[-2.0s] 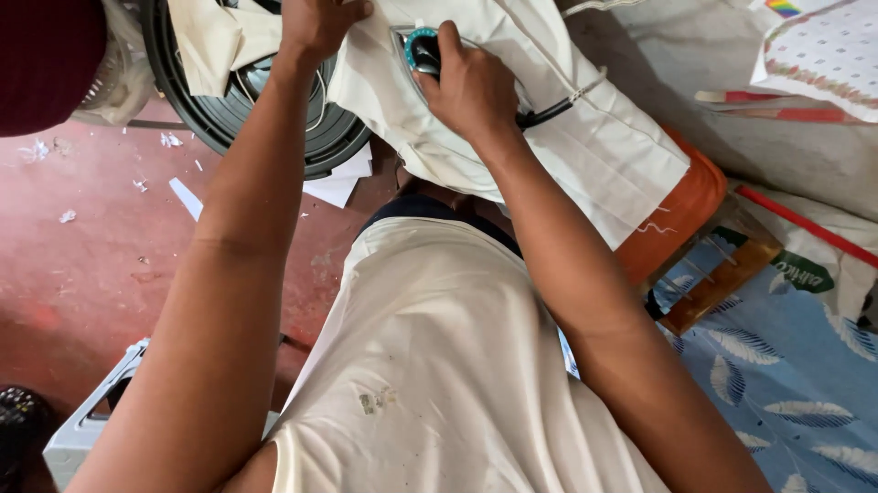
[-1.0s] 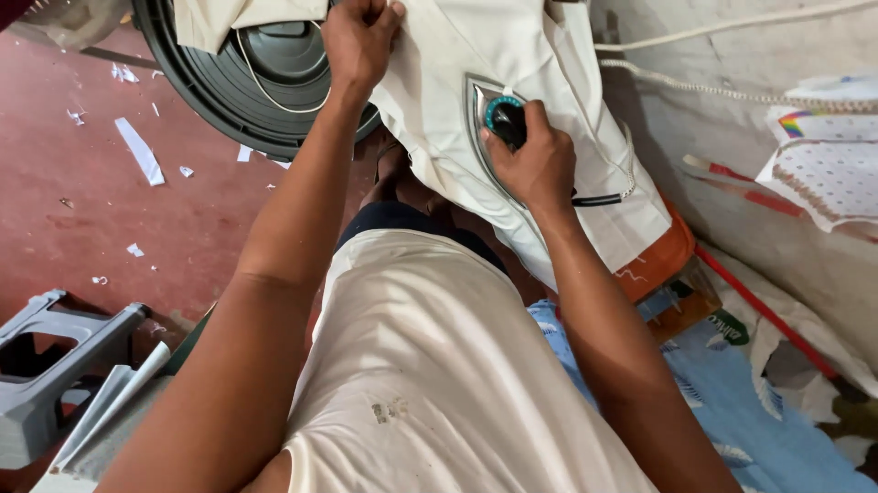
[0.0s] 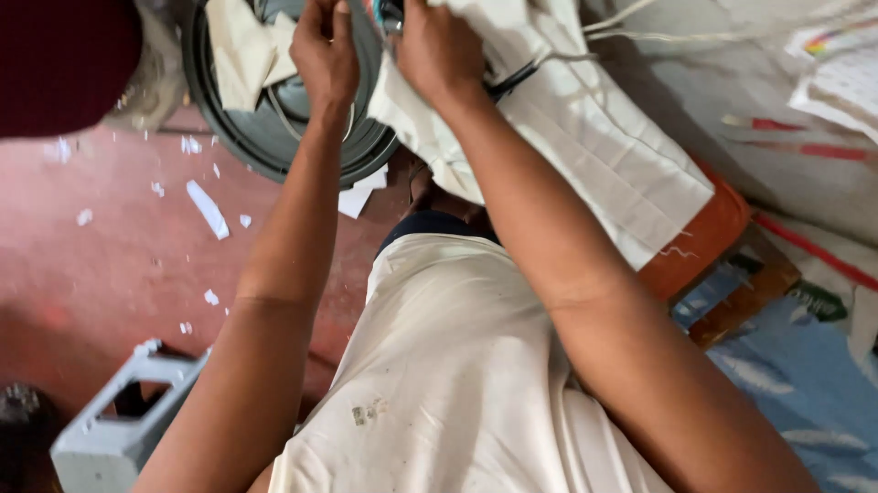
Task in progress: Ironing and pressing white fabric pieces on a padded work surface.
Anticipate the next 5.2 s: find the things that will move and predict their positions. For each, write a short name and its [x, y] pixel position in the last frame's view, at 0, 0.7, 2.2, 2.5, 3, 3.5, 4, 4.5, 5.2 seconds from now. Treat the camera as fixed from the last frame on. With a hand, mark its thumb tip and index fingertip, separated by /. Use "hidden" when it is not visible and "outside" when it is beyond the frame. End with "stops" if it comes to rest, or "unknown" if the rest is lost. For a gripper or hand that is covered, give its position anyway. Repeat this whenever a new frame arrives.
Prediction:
electric iron with teal dial: [418, 30] [577, 173] [423, 40] [406, 32] [446, 76] [440, 65] [402, 26] [495, 100] [559, 151]
white fabric garment: [556, 123] [531, 118] [514, 110] [514, 110] [515, 112] [514, 110] [538, 129] stops
left hand: [340, 7]/[344, 18] [412, 34]/[392, 22] [323, 36]/[321, 34] [348, 53]/[355, 49] [373, 23]/[368, 37] [362, 20]/[350, 8] [325, 21]/[319, 9] [435, 42]/outside [448, 44]/outside
right hand: [393, 39]/[415, 17] [549, 173]/[583, 158] [402, 42]/[426, 13] [380, 28]/[404, 10] [424, 76]/[452, 54] [419, 68]/[447, 44] [381, 29]/outside [464, 104]/[490, 76] [533, 153]/[555, 132]

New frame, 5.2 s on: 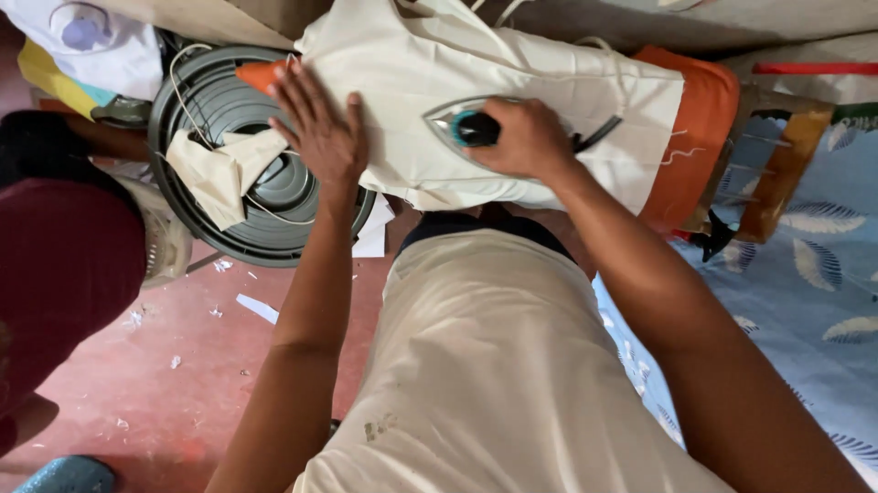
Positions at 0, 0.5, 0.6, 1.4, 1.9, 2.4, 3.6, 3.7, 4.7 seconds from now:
electric iron with teal dial: [491, 131] [371, 111] [393, 118] [668, 169] [627, 154] [556, 132] [711, 167] [708, 168] [610, 149]
left hand: [349, 92]/[293, 65] [297, 115]/[265, 91] [318, 110]/[284, 89] [390, 102]/[345, 93] [410, 103]/[345, 88] [404, 104]/[341, 84] [418, 106]/[342, 87] [424, 112]/[354, 87] [544, 184]/[519, 133]
right hand: [469, 146]/[479, 116] [371, 117]/[364, 103] [392, 124]/[383, 109] [652, 175]/[670, 162] [607, 158]/[625, 147] [534, 151]/[537, 119] [684, 175]/[704, 147] [683, 170]/[702, 140] [587, 163]/[608, 146]

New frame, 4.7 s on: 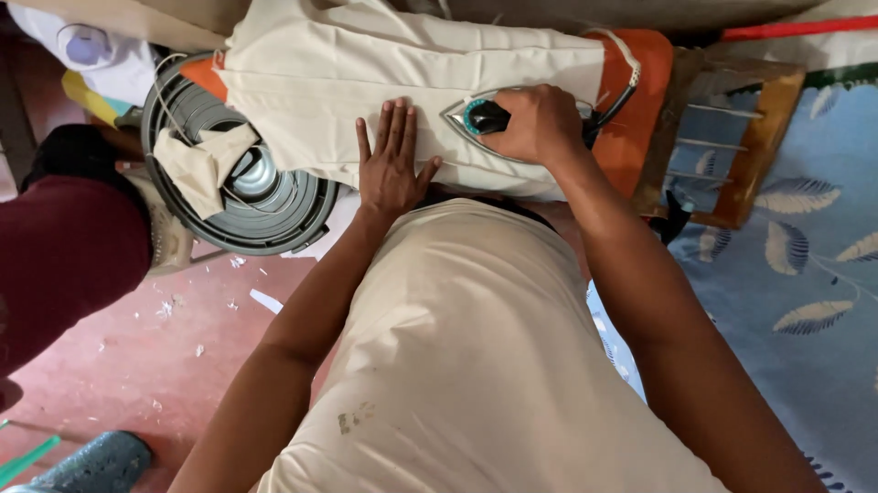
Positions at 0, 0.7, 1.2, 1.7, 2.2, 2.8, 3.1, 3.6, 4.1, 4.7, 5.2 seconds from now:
electric iron with teal dial: [505, 120] [443, 113] [572, 129] [582, 127] [616, 158] [720, 133] [722, 156] [713, 144] stops
white fabric garment: [405, 99] [405, 99] [405, 99] [405, 99] [405, 99] [405, 99] [398, 102] [389, 107] [383, 99] [390, 92] [384, 101]
left hand: [439, 158]/[410, 108] [380, 139]/[349, 97] [360, 128]/[321, 90] [269, 99]/[225, 80] [235, 115]/[192, 112] [289, 82]/[246, 56] [281, 107]/[237, 91] [314, 114]/[273, 87] [339, 116]/[295, 80] [371, 145]/[337, 101] [523, 172]/[539, 85]
right hand: [481, 136]/[504, 118] [418, 132]/[432, 107] [545, 141]/[572, 119] [551, 137]/[582, 116] [591, 153]/[623, 139] [702, 106]/[755, 97] [707, 126]/[749, 122] [699, 115]/[739, 100] [525, 138]/[548, 84] [542, 190]/[568, 161] [745, 180]/[779, 172]

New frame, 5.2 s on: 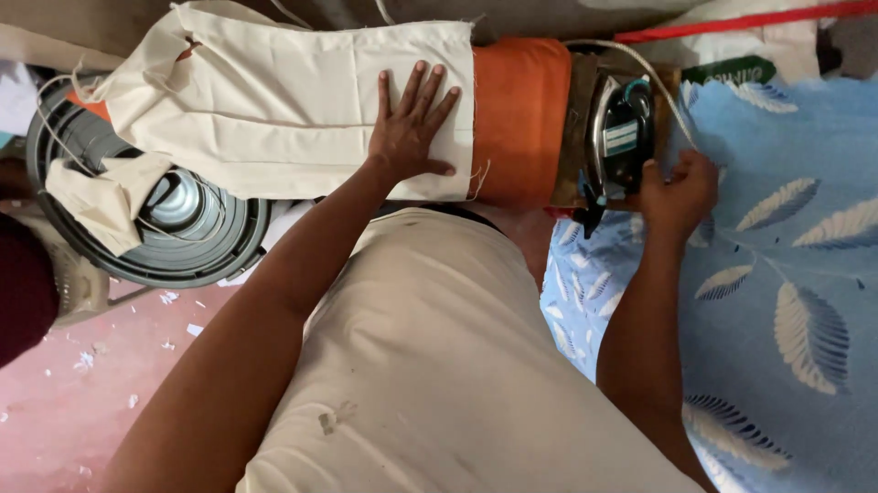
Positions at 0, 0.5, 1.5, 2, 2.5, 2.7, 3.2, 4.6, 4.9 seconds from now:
electric iron with teal dial: [620, 137] [622, 137] [451, 115] [375, 110] [388, 118] [429, 124] [347, 119] [169, 103] [155, 103]
left hand: [455, 172]/[459, 86] [455, 174]/[461, 84] [243, 106]/[214, 82] [240, 105]/[203, 71] [256, 118]/[200, 74] [252, 118]/[196, 71] [219, 110]/[180, 66] [110, 121]/[90, 93] [115, 156]/[79, 123]
right hand: [653, 163]/[679, 154] [638, 97]/[636, 104] [437, 136]/[442, 110] [361, 132]/[370, 101] [370, 137]/[389, 105] [424, 139]/[436, 104] [355, 135]/[355, 104] [176, 113]/[169, 75] [154, 111]/[149, 74]

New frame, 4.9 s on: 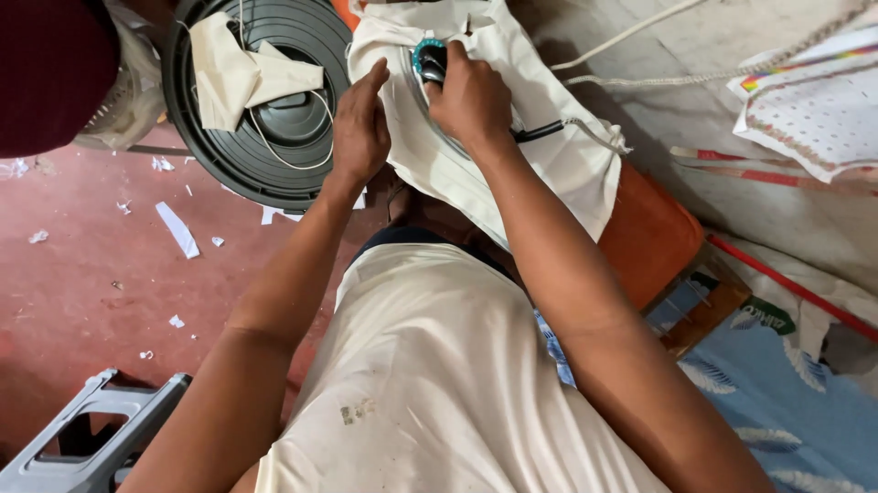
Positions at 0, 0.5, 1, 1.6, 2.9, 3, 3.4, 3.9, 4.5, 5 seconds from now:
electric iron with teal dial: [447, 89] [472, 126] [487, 142] [582, 214] [590, 194] [591, 206] [595, 228] [573, 210] [540, 185] [669, 301]
white fabric garment: [487, 123] [487, 123] [487, 123] [487, 123] [487, 123] [487, 123] [487, 123] [487, 123] [484, 142] [483, 141]
left hand: [374, 99]/[381, 62] [358, 105]/[350, 63] [427, 101]/[416, 60] [483, 125]/[445, 73] [544, 283]/[564, 261] [545, 284]/[562, 262] [498, 161]/[493, 136] [491, 145]/[474, 99] [478, 111]/[450, 66] [468, 102]/[437, 65]
right hand: [428, 87]/[451, 59] [456, 123]/[478, 108] [481, 149]/[499, 136] [589, 234]/[602, 208] [609, 216]/[616, 194] [608, 229]/[616, 209] [611, 254]/[619, 223] [582, 224]/[603, 207] [543, 210]/[567, 186] [689, 311]/[706, 301]

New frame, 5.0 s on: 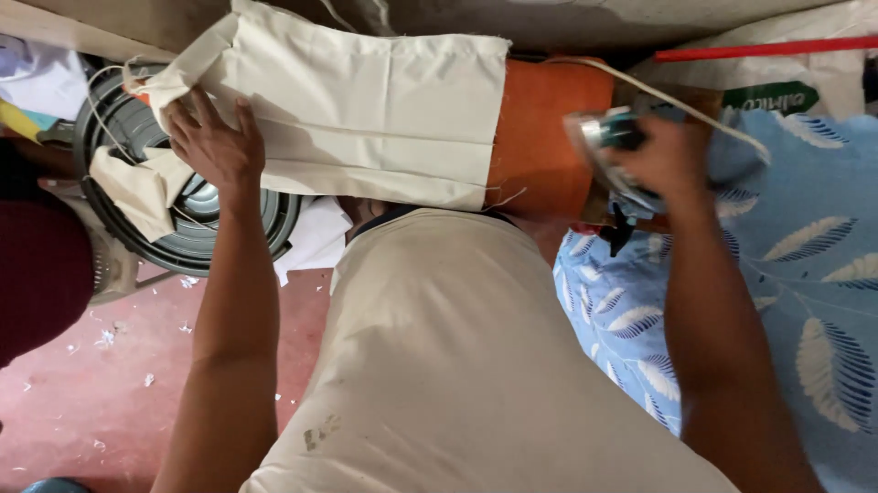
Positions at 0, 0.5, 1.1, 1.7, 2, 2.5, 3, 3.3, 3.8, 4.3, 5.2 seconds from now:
electric iron with teal dial: [624, 153] [653, 153] [649, 132] [653, 158] stops
red spray bottle with black trigger: [604, 230] [604, 230] [604, 230] [604, 230] [604, 230] [604, 230] [604, 230] [606, 235] [620, 248] [519, 209] [409, 180]
left hand: [241, 98]/[195, 85] [257, 103]/[212, 75] [210, 100]/[148, 84] [196, 126]/[165, 123] [199, 171]/[160, 163] [341, 151]/[334, 128] [405, 162]/[407, 138] [446, 166]/[456, 139] [444, 165]/[465, 88] [442, 173]/[465, 86] [341, 158]/[325, 115]
right hand: [606, 156]/[624, 134] [642, 130]/[672, 114] [599, 108]/[645, 73] [393, 192]/[394, 134] [407, 222]/[412, 171] [550, 328]/[558, 307] [715, 219]/[723, 217] [594, 242]/[622, 233] [642, 237]/[649, 235] [478, 167]/[506, 182] [369, 137]/[406, 147]

